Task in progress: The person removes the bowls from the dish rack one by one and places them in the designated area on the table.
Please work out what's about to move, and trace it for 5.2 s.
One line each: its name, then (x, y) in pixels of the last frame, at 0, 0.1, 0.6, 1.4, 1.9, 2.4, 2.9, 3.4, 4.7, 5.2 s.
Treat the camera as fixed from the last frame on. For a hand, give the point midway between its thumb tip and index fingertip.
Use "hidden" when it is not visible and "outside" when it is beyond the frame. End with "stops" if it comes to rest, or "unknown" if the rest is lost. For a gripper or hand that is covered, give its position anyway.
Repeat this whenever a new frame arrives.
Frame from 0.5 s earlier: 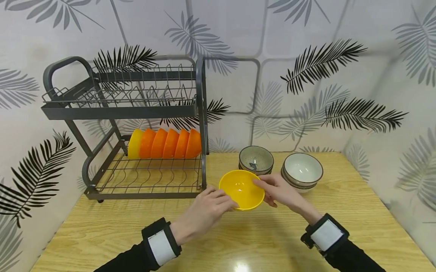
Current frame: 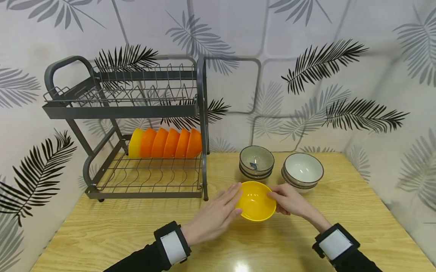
yellow plastic bowl: (255, 201) (257, 202) (260, 209) stops
left hand: (242, 195) (242, 195) (246, 200) (247, 201) (233, 188) (190, 160) (148, 144) (138, 140) (138, 143) (134, 141)
right hand: (264, 194) (266, 195) (269, 201) (268, 201) (273, 188) (273, 185) (273, 189) (278, 194) (283, 198) (285, 196)

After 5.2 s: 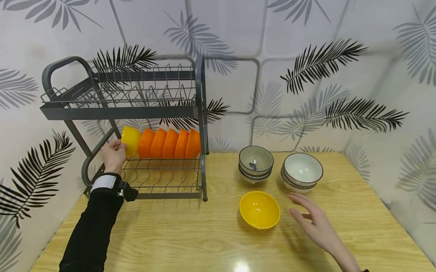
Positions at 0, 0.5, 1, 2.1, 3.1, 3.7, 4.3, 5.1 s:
yellow plastic bowl: (131, 141) (128, 143) (137, 148) (191, 165) (236, 188) (254, 197) (260, 205) (260, 207)
left hand: (133, 141) (130, 145) (137, 151) (192, 176) (229, 199) (244, 209) (250, 215) (248, 217)
right hand: (284, 197) (285, 196) (284, 195) (268, 185) (252, 195) (266, 205) (270, 213) (270, 217)

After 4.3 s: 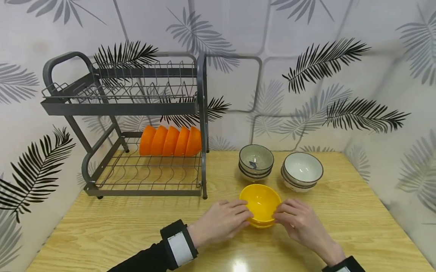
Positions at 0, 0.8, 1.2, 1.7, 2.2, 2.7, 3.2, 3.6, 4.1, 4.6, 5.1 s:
left hand: (250, 213) (248, 216) (246, 214) (227, 191) (194, 167) (170, 152) (155, 140) (150, 136) (150, 137) stops
right hand: (270, 212) (269, 215) (269, 212) (274, 200) (278, 193) stops

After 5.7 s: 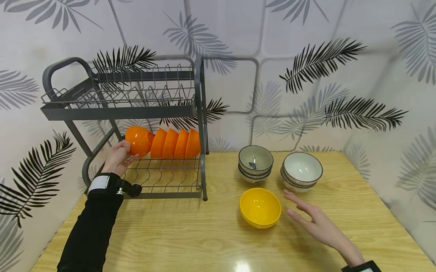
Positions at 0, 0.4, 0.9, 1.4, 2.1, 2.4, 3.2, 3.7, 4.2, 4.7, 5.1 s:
orange plastic bowl: (139, 141) (137, 137) (142, 136) (163, 145) (197, 164) (213, 172) (246, 193) (251, 197) (265, 197) (287, 197) (301, 205)
left hand: (141, 142) (136, 138) (141, 139) (159, 153) (196, 177) (209, 186) (236, 206) (241, 207) (245, 207) (236, 201) (233, 200)
right hand: (280, 196) (280, 195) (283, 190) (285, 186) (279, 181) (273, 177) (254, 173) (252, 177) (265, 179) (284, 182) (296, 187)

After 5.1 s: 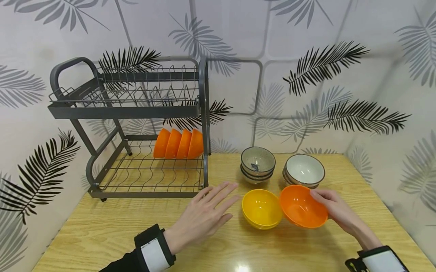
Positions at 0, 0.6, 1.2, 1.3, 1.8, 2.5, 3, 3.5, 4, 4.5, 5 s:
orange plastic bowl: (304, 206) (315, 214) (315, 217) stops
left hand: (235, 201) (231, 199) (229, 198) (228, 198) (226, 197) (212, 181) (188, 161) (167, 147) (162, 142) stops
right hand: (299, 189) (311, 197) (314, 202) (314, 202) (314, 196) (316, 182) (301, 185) (285, 189) (279, 189) (271, 187) (270, 186)

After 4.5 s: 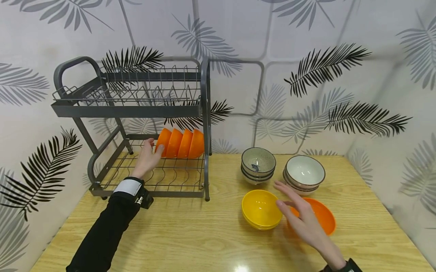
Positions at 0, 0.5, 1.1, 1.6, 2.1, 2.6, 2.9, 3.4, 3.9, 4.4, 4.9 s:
orange plastic bowl: (163, 141) (163, 142) (163, 143) (159, 143) (150, 143) (142, 143) (144, 142) (154, 145) (170, 148) (195, 161) (223, 178)
left hand: (164, 141) (166, 142) (163, 143) (158, 142) (148, 143) (143, 145) (145, 145) (154, 150) (169, 159) (196, 174) (220, 191)
right hand: (272, 187) (270, 187) (271, 187) (273, 187) (275, 187) (279, 183) (283, 181) (288, 178) (288, 175) (279, 175) (267, 175)

